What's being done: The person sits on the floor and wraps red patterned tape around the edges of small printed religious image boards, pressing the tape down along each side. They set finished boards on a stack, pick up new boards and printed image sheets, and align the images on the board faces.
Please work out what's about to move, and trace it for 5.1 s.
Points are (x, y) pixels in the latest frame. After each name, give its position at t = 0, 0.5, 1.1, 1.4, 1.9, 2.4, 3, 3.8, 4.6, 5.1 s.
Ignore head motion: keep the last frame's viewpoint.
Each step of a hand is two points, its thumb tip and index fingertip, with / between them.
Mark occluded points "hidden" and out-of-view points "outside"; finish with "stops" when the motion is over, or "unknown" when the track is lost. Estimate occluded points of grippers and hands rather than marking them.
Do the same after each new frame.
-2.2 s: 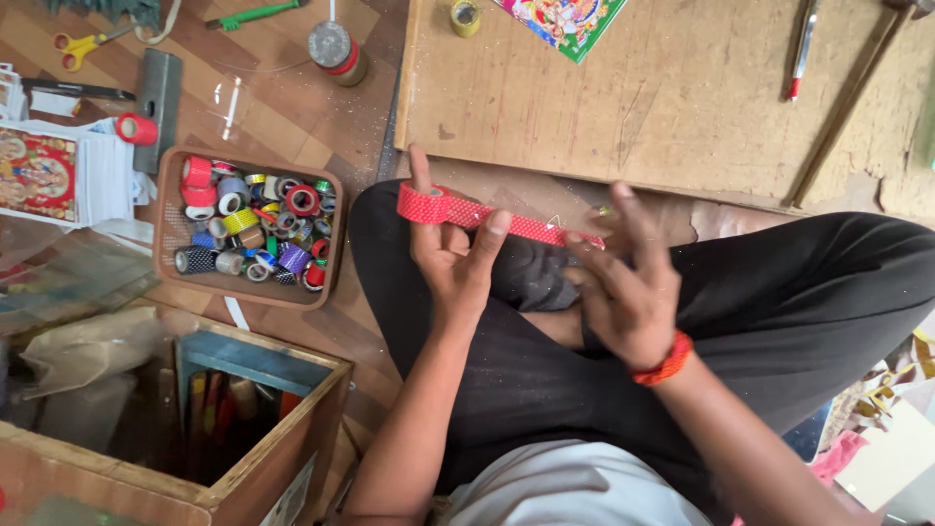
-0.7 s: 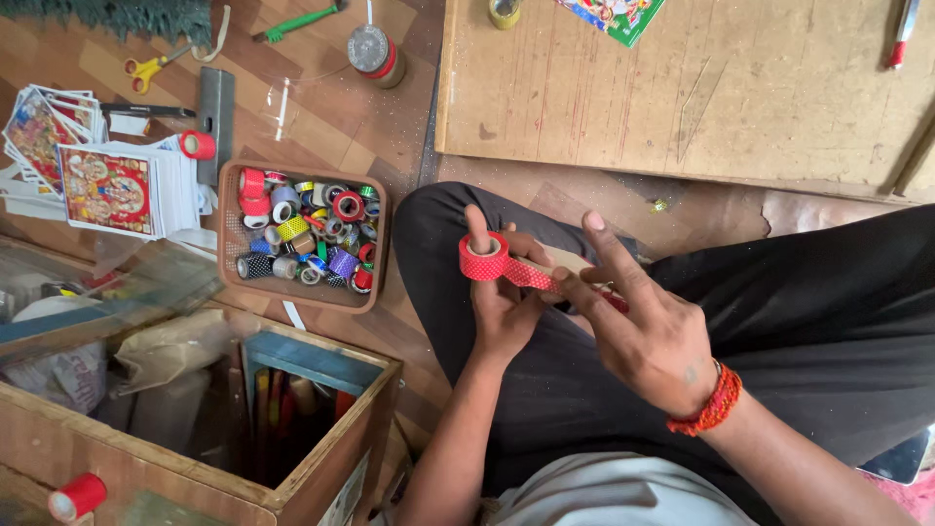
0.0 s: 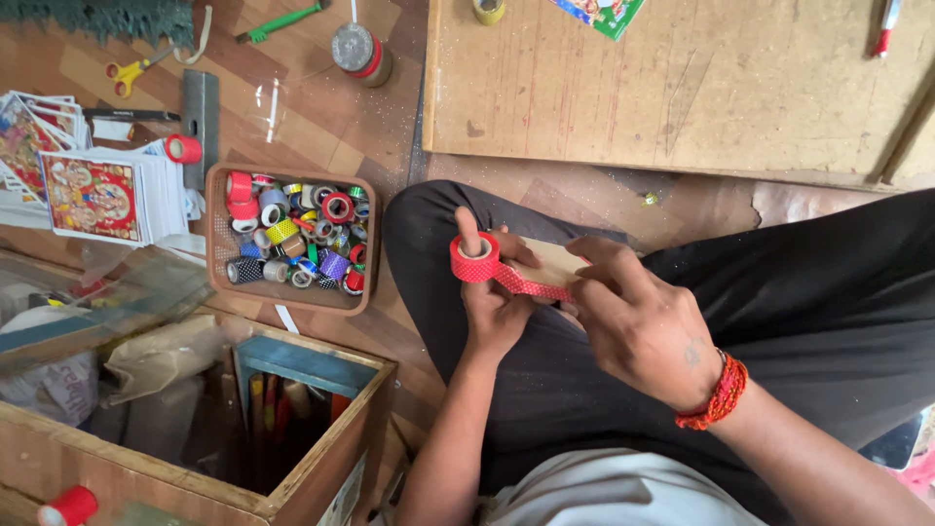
red dotted tape roll: (473, 257) (518, 468) outside outside outside outside (537, 158) (490, 142) (526, 143) (529, 144)
red-edged deity picture board: (546, 269) (604, 342) (590, 372) (614, 384) (620, 401) (597, 364) (606, 244) (591, 229) (610, 234) (607, 234)
left hand: (555, 281)/(456, 210) (636, 437)/(580, 402) (672, 485)/(636, 456) (660, 504)/(639, 506) (628, 517)/(626, 457) (630, 476)/(631, 481) (602, 215)/(559, 143) (535, 155)/(498, 103) (568, 150)/(529, 102) (569, 153)/(530, 101)
right hand: (576, 302)/(579, 291) (704, 373)/(740, 378) (731, 418)/(770, 403) (744, 415)/(789, 428) (741, 465)/(795, 482) (719, 392)/(750, 383) (633, 258)/(645, 249) (647, 251)/(655, 220) (703, 227)/(690, 210) (643, 226)/(624, 184)

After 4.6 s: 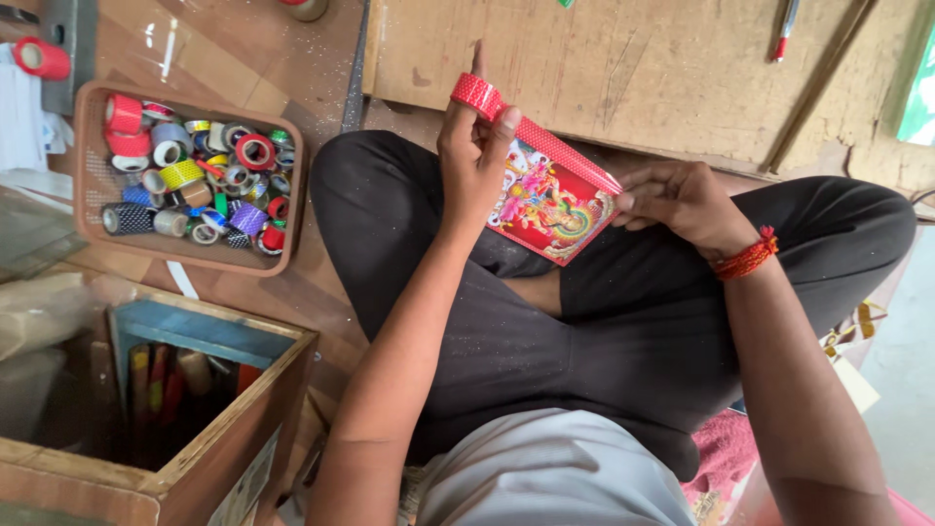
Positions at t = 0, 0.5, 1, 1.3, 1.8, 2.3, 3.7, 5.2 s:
red dotted tape roll: (476, 95) (479, 95) (448, 92) (407, 15) (410, 7) (417, 16) outside (514, 75)
red-edged deity picture board: (548, 200) (547, 198) (550, 185) (539, 76) (567, 44) (547, 51) (547, 78) (571, 194)
left hand: (517, 107)/(482, 51) (518, 109)/(483, 50) (506, 108)/(446, 41) (495, 29)/outside outside (472, 3)/outside (524, 31)/outside (569, 111)/(520, 29)
right hand: (629, 201)/(617, 186) (579, 195)/(563, 154) (546, 138)/(560, 150) (550, 43)/(564, 47) (503, 60)/outside (613, 68)/outside (605, 109)/(623, 104) (611, 199)/(607, 182)

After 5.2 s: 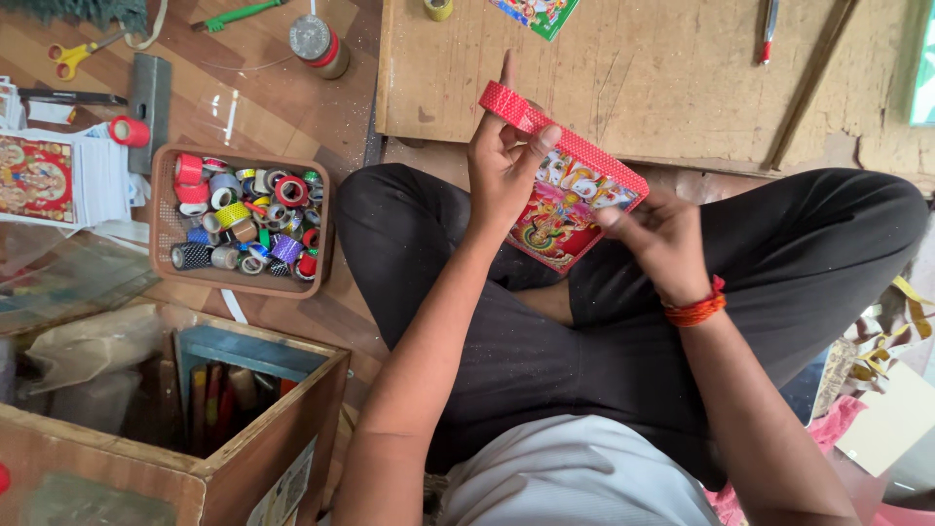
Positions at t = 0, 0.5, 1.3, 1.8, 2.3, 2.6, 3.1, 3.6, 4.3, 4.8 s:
red dotted tape roll: (504, 102) (517, 109) (526, 133) (502, 154) (504, 163) (497, 162) (508, 167) (503, 171) (494, 197) (514, 165)
red-edged deity picture board: (570, 205) (577, 213) (590, 227) (570, 226) (590, 231) (584, 234) (583, 238) (578, 235) (588, 228) (574, 228)
narrow clear glass strip: (617, 99) (617, 99) (617, 99) (617, 99) (617, 99) (614, 113) (610, 137) (621, 124) (655, 79) (648, 69)
left hand: (556, 128)/(507, 63) (566, 133)/(521, 66) (587, 174)/(534, 91) (561, 169)/(497, 106) (568, 178)/(502, 116) (572, 185)/(498, 121) (596, 215)/(499, 119) (596, 217)/(489, 122) (593, 208)/(465, 154) (564, 205)/(516, 129)
right hand: (609, 206)/(607, 191) (646, 209)/(635, 168) (594, 187)/(598, 190) (592, 234)/(580, 181) (656, 134)/(681, 103) (616, 103)/(637, 39) (598, 166)/(611, 120) (604, 162)/(623, 127) (633, 104)/(666, 40) (593, 226)/(595, 204)

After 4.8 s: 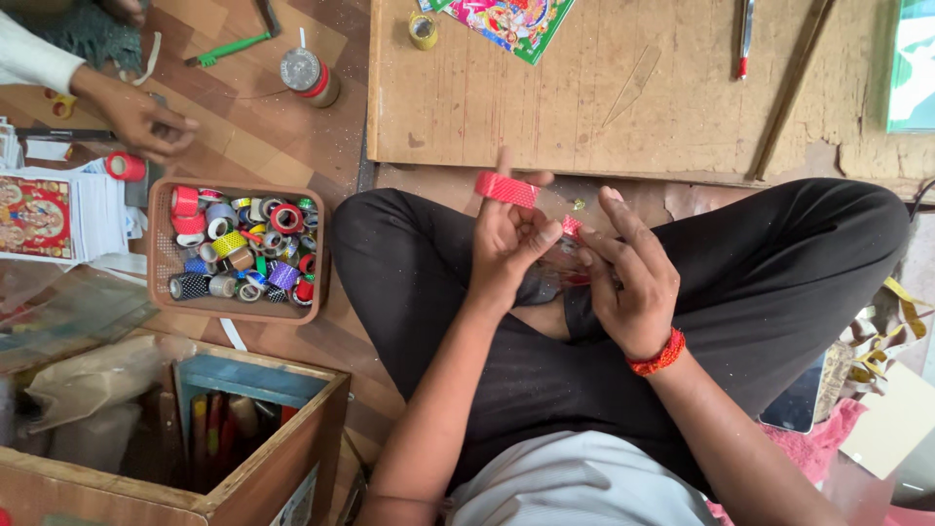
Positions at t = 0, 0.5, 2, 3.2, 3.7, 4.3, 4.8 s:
red dotted tape roll: (505, 188) (499, 192) (457, 212) (440, 211) (457, 203) (415, 202) (367, 202)
red-edged deity picture board: (567, 248) (547, 246) (497, 242) (510, 245) (493, 226) (473, 201) (476, 225)
left hand: (556, 226)/(506, 152) (534, 221)/(512, 160) (495, 251)/(459, 177) (490, 236)/(442, 177) (484, 173)/(454, 126) (479, 163)/(466, 131) (395, 218)/(410, 180)
right hand: (585, 245)/(587, 225) (564, 257)/(563, 239) (545, 280)/(521, 243) (594, 277)/(617, 261) (517, 277)/(495, 253) (603, 343)/(616, 327) (610, 311)/(587, 284)

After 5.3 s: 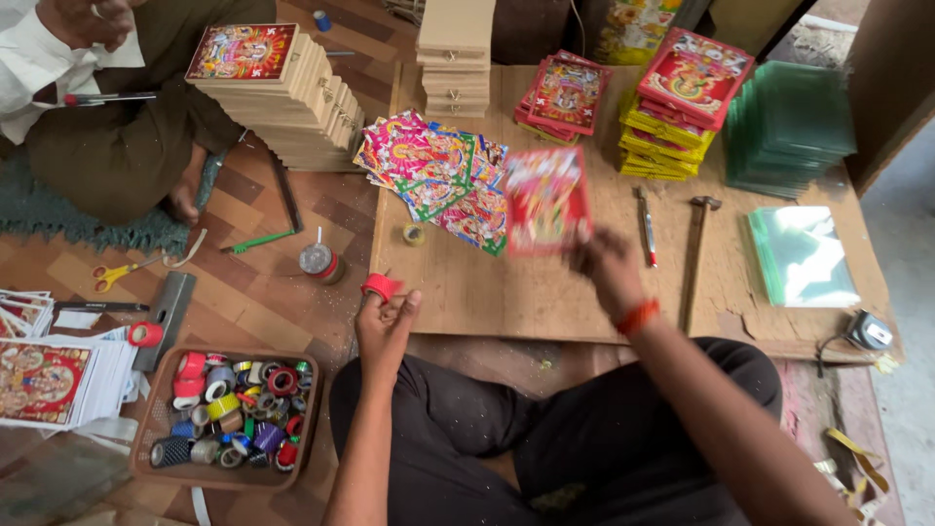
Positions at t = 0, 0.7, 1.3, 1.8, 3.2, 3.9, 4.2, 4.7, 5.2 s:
red dotted tape roll: (383, 286) (404, 270) stops
red-edged deity picture board: (546, 200) (569, 93) (569, 93) (569, 93) (569, 93) (569, 93) (569, 93) (569, 93) hidden
plain tan backing board: (457, 20) hidden hidden (477, 41) (513, 299) (511, 300) stops
pink and green deity print: (424, 153) (424, 153) (424, 153) (424, 153) (424, 153) (430, 153) (433, 107) (507, 153) (504, 297)
left hand: (414, 292)/(395, 277) (433, 288)/(405, 278) (394, 254)/(371, 247) (358, 251)/(352, 245) (465, 301)/(456, 289) (443, 281)/(439, 278) (436, 280)/(434, 280) (433, 286)/(425, 274) (487, 350)/(472, 302)
right hand: (584, 230)/(577, 232) (569, 286)/(561, 276) (524, 133)/(533, 116) (496, 36)/(501, 32) (498, 224)/(506, 174) (465, 145)/(468, 106) (488, 123)/(489, 117) (536, 191)/(539, 185) (510, 356)/(508, 355)

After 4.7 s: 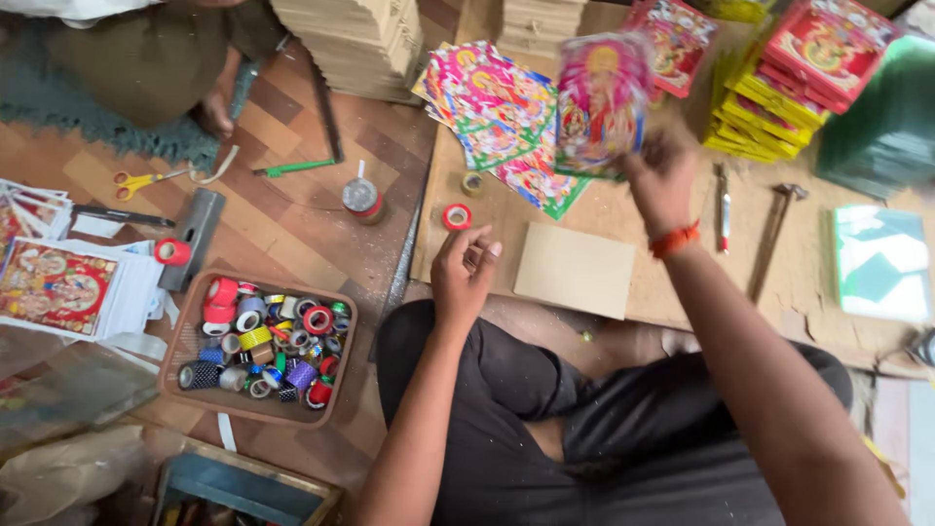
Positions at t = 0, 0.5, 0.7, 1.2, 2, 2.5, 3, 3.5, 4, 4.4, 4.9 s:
pink and green deity print: (602, 105) (572, 266) (578, 268) (573, 272) (575, 271) (576, 269) (575, 268) stops
clear rectangular glass pane: (882, 262) (882, 262) (882, 262) (882, 262) (882, 262) (882, 262) (882, 262) (888, 267) (619, 275) (599, 273) (607, 275)
left hand: (497, 244)/(488, 229) (542, 318)/(534, 267) (534, 314)/(538, 269) (522, 306)/(528, 269) (519, 296)/(524, 266) (517, 292)/(524, 261) (524, 290)/(526, 249) (517, 272)/(513, 242) (493, 262)/(502, 235) (522, 301)/(528, 265) (524, 291)/(529, 264)
right hand: (622, 153)/(625, 147) (564, 327)/(559, 325) (613, 324)/(629, 292) (605, 326)/(608, 305) (604, 324)/(606, 312) (603, 325)/(608, 307) (810, 290)/(856, 273) (802, 321)/(858, 298) (631, 311)/(651, 256) (588, 324)/(589, 266) (598, 321)/(594, 263)

